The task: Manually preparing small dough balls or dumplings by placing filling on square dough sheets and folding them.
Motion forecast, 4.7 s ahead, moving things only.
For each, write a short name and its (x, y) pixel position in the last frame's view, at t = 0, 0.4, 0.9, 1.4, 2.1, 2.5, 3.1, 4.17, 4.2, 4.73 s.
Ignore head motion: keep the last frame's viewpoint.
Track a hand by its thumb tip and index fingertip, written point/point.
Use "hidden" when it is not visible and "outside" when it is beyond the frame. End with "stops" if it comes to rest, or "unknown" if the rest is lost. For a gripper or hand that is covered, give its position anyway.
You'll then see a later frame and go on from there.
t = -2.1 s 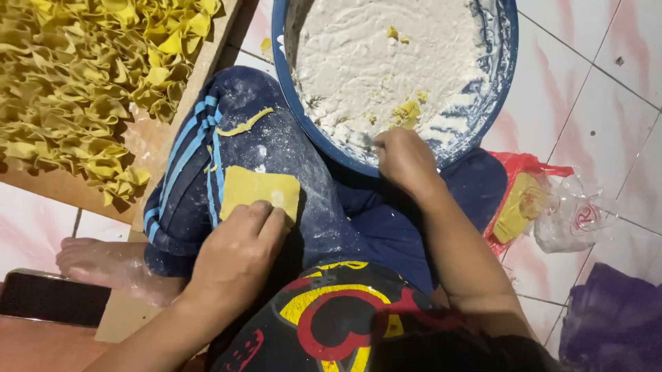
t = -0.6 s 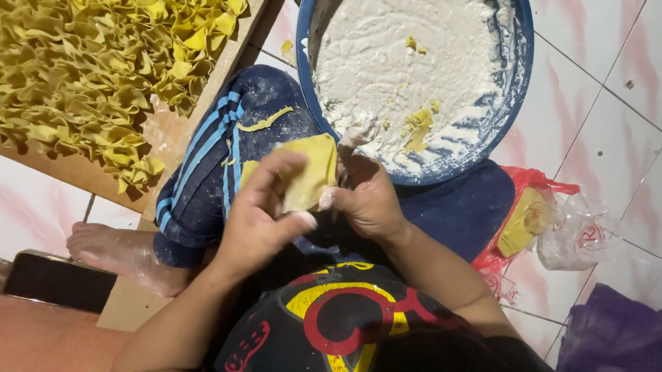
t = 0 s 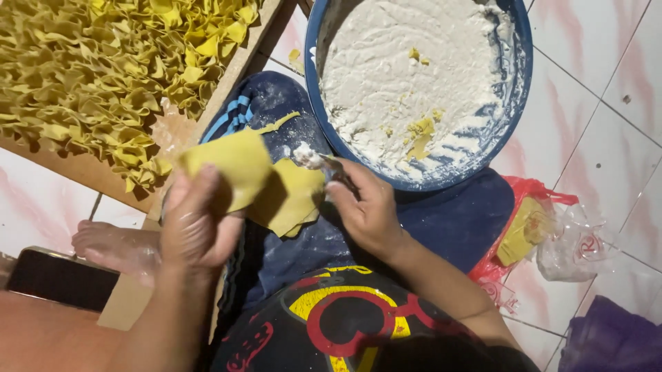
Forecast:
metal fork: (324, 165) (333, 175) (363, 178) (369, 180) (380, 179) (400, 157) (370, 175) (415, 150) stops
yellow dough wrapper: (228, 168) (308, 170) (305, 159) (329, 185) (349, 177) (358, 174) (354, 183) (156, 95) (156, 95) hidden
left hand: (212, 170)/(204, 142) (273, 146)/(303, 133) (263, 132)/(301, 118) (324, 144)/(350, 146) (345, 179)/(346, 154) (350, 179)/(349, 159) (349, 188)/(357, 172) (154, 100)/(146, 94) (152, 100)/(145, 92) (287, 233)/(291, 215)
right hand: (330, 179)/(320, 165) (347, 177)/(343, 162) (353, 177)/(360, 149) (348, 187)/(351, 148) (360, 179)/(364, 165) (378, 167)/(371, 165) (353, 169)/(351, 172) (396, 168)/(395, 153) (398, 168)/(396, 152) (416, 167)/(413, 152)

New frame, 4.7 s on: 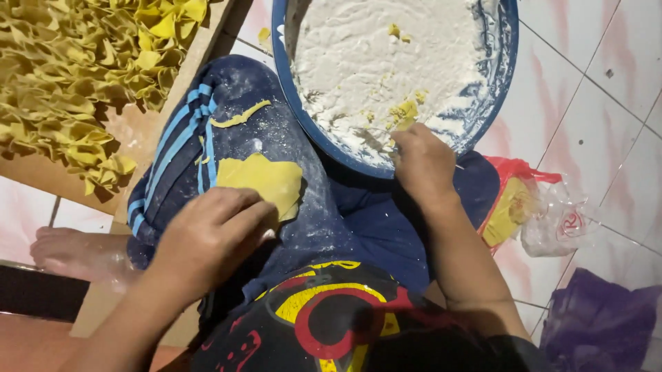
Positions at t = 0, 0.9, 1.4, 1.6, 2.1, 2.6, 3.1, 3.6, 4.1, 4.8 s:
metal fork: (394, 136) (389, 154) (335, 162) (349, 163) (343, 183) (383, 170) (398, 150) (364, 161) (370, 152) (393, 140)
yellow dough wrapper: (264, 186) (219, 163) (303, 159) (277, 146) (316, 168) (326, 177) (334, 179) (341, 178) (235, 146) (134, 108)
left hand: (265, 232)/(268, 213) (150, 135)/(197, 126) (263, 127)/(303, 116) (231, 120)/(272, 107) (302, 129)/(338, 152) (310, 176)/(330, 155) (320, 183)/(325, 158) (323, 185)/(339, 155) (255, 152)/(258, 130) (154, 108)/(142, 104)
right hand: (399, 153)/(395, 137) (397, 159)/(386, 151) (345, 173)/(345, 166) (360, 173)/(360, 165) (337, 165)/(330, 166) (338, 166)/(340, 162) (369, 161)/(359, 150) (332, 176)/(343, 163) (344, 166)/(348, 150) (372, 159)/(370, 147)

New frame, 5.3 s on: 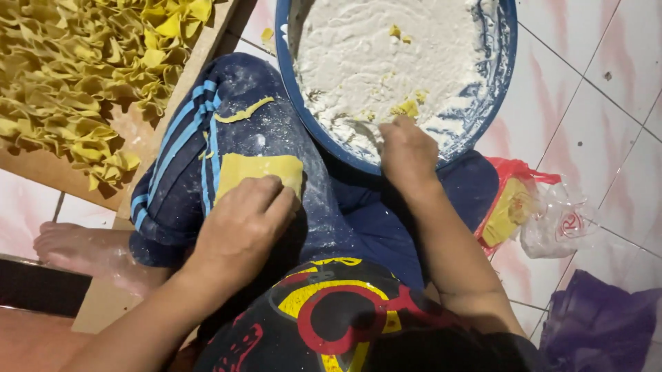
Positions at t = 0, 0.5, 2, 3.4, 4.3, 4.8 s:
metal fork: (374, 134) (371, 143) (284, 142) (347, 164) (366, 135) (346, 155)
yellow dough wrapper: (261, 180) (268, 177) (147, 144) (298, 166) (325, 166) (325, 171)
left hand: (292, 200)/(290, 194) (283, 195)/(278, 196) (58, 136)/(99, 162) (269, 125)/(299, 121) (309, 168)/(308, 146) (317, 172)/(323, 147)
right hand: (384, 145)/(382, 135) (381, 150)/(374, 148) (294, 170)/(295, 151) (319, 165)/(319, 149) (345, 148)/(340, 148) (325, 157)/(326, 153)

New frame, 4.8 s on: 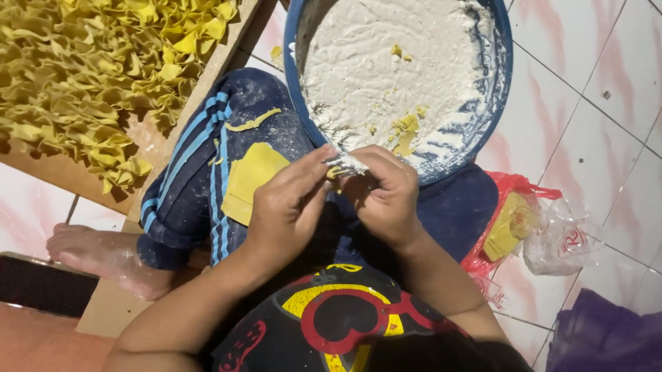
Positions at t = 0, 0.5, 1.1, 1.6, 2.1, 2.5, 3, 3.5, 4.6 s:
metal fork: (356, 166) (389, 146) (389, 143) (367, 140) (362, 150) (358, 133) (346, 142) (365, 162) (353, 198)
yellow dough wrapper: (334, 176) (140, 119) hidden hidden hidden hidden hidden hidden hidden
yellow dough wrapper: (253, 178) (253, 178) (253, 178) (280, 177) (286, 183) (221, 154) (279, 142) (276, 134) (330, 185)
left hand: (328, 182)/(335, 159) (145, 121)/(131, 120) (151, 113)/(128, 104) (287, 201)/(289, 195) (265, 188)/(268, 191) (156, 138)/(206, 128) (250, 132)/(264, 125) (232, 124)/(257, 113) (327, 183)/(330, 160)
right hand: (336, 168)/(337, 165) (371, 160)/(364, 153) (390, 159)/(385, 151) (371, 142)/(368, 134) (367, 155)/(360, 152) (365, 146)/(358, 139) (358, 159)/(354, 148) (369, 162)/(363, 153) (333, 185)/(335, 180)

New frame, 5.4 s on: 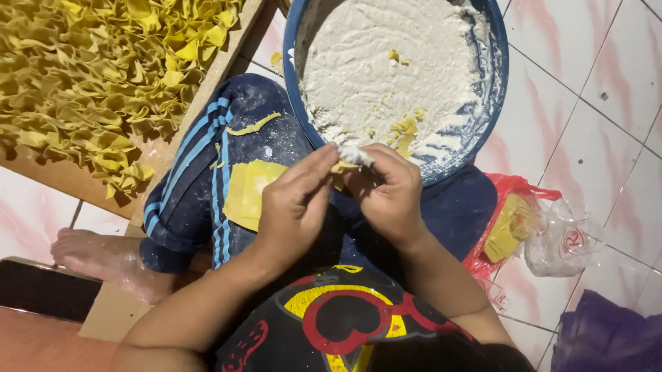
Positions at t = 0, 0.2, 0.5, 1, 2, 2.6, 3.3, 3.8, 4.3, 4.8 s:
metal fork: (360, 157) (348, 160) (412, 130) (410, 135) (393, 155) (349, 156) (350, 179) (376, 176) (384, 155) (363, 172)
yellow dough wrapper: (342, 173) (329, 172) (152, 123) (162, 134) hidden hidden hidden hidden hidden hidden
yellow dough wrapper: (253, 191) (253, 191) (253, 191) (253, 191) (278, 169) (327, 153) (338, 157) (335, 175) (345, 176) (349, 182)
left hand: (329, 180)/(340, 152) (334, 177)/(337, 162) (155, 126)/(139, 122) (176, 135)/(168, 138) (247, 170)/(248, 166) (291, 143)/(316, 136) (307, 145)/(333, 153) (322, 172)/(338, 160) (333, 177)/(337, 162) (342, 181)/(352, 167)
right hand: (339, 168)/(343, 162) (338, 164)/(334, 164) (386, 144)/(381, 136) (384, 151)/(382, 143) (399, 161)/(395, 160) (357, 170)/(357, 159) (351, 161)/(342, 166) (349, 167)/(349, 168) (372, 169)/(362, 168) (348, 173)/(352, 168)

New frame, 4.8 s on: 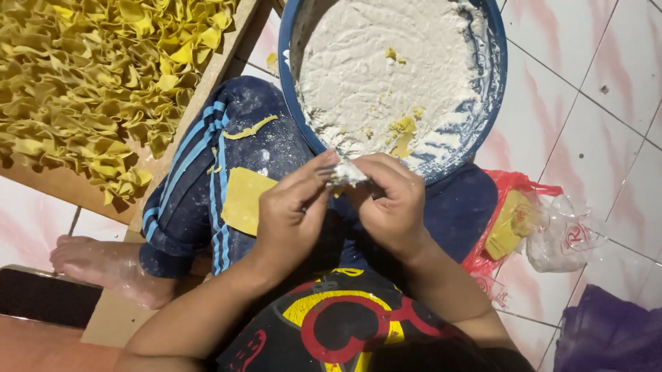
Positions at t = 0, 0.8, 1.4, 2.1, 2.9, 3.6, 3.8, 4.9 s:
metal fork: (354, 175) (378, 148) (388, 141) (395, 157) (367, 151) (288, 166) (310, 159) (328, 158)
yellow dough wrapper: (338, 186) (134, 154) hidden hidden hidden hidden hidden hidden
yellow dough wrapper: (246, 199) (246, 199) (246, 199) (268, 199) (265, 198) (268, 184) (278, 185) (289, 186)
left hand: (333, 184)/(342, 170) (143, 157)/(131, 158) (135, 144)/(130, 134) (280, 244)/(284, 226) (276, 238)/(277, 219) (275, 187)/(279, 190) (245, 177)/(254, 178) (299, 198)/(293, 194)
right hand: (338, 176)/(342, 171) (364, 163)/(358, 158) (383, 158)/(381, 148) (407, 165)/(398, 168) (380, 165)/(373, 158) (280, 198)/(288, 192) (300, 189)/(307, 186) (300, 193)/(306, 193)

